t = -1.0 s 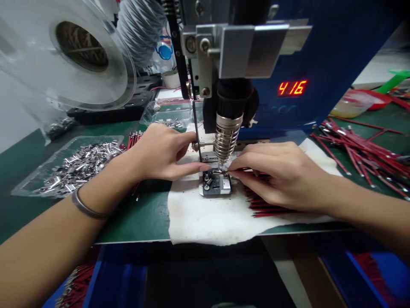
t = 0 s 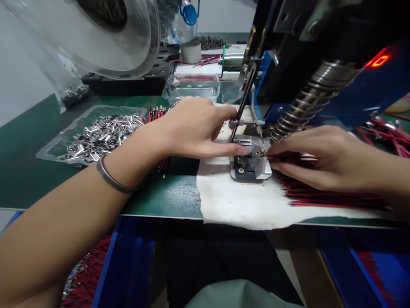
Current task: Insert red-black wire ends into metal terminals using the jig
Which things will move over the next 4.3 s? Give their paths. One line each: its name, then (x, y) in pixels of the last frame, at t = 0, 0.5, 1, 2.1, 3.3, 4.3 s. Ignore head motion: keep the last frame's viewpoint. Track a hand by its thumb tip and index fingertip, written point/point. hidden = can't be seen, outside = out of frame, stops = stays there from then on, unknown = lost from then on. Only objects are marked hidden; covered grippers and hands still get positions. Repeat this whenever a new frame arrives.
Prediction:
red-black wire pair with metal terminal: (285, 159) (291, 157) (290, 155) (294, 155) (284, 156) (285, 157)
left hand: (250, 153)/(220, 135) (249, 153)/(216, 136) (251, 149)/(214, 136) (253, 145)/(212, 135) stops
right hand: (272, 162)/(265, 164) (275, 161)/(266, 163) (279, 155)/(262, 157) (278, 157)/(265, 159) (270, 161)/(262, 163) (271, 161)/(261, 164)

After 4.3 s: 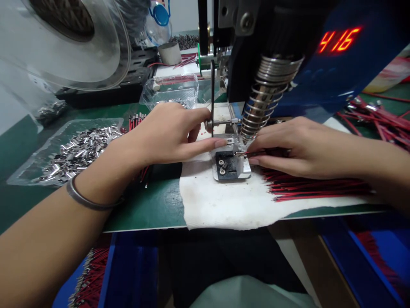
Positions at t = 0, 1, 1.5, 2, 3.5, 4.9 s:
left hand: (229, 146)/(198, 139) (227, 145)/(197, 138) (230, 143)/(196, 137) (235, 143)/(197, 136) (222, 152)/(196, 136) (219, 149)/(195, 139)

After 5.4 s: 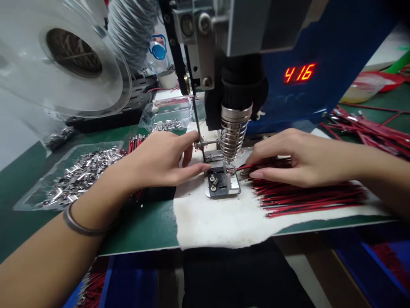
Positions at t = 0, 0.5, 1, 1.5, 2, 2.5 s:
left hand: (209, 166)/(187, 160) (211, 167)/(192, 160) (209, 167)/(190, 160) (213, 167)/(186, 161) (209, 158)/(191, 158) (207, 156)/(184, 161)
right hand: (250, 175)/(243, 176) (251, 169)/(245, 178) (251, 167)/(245, 176) (246, 170)/(246, 179) (251, 172)/(246, 180) (256, 174)/(250, 181)

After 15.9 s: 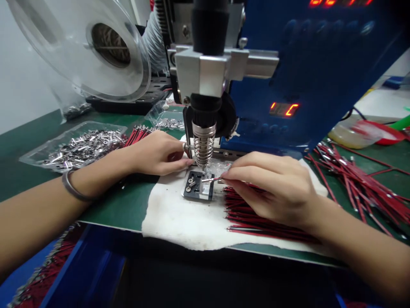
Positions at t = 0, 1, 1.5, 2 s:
right hand: (230, 178)/(225, 181) (219, 178)/(214, 180) stops

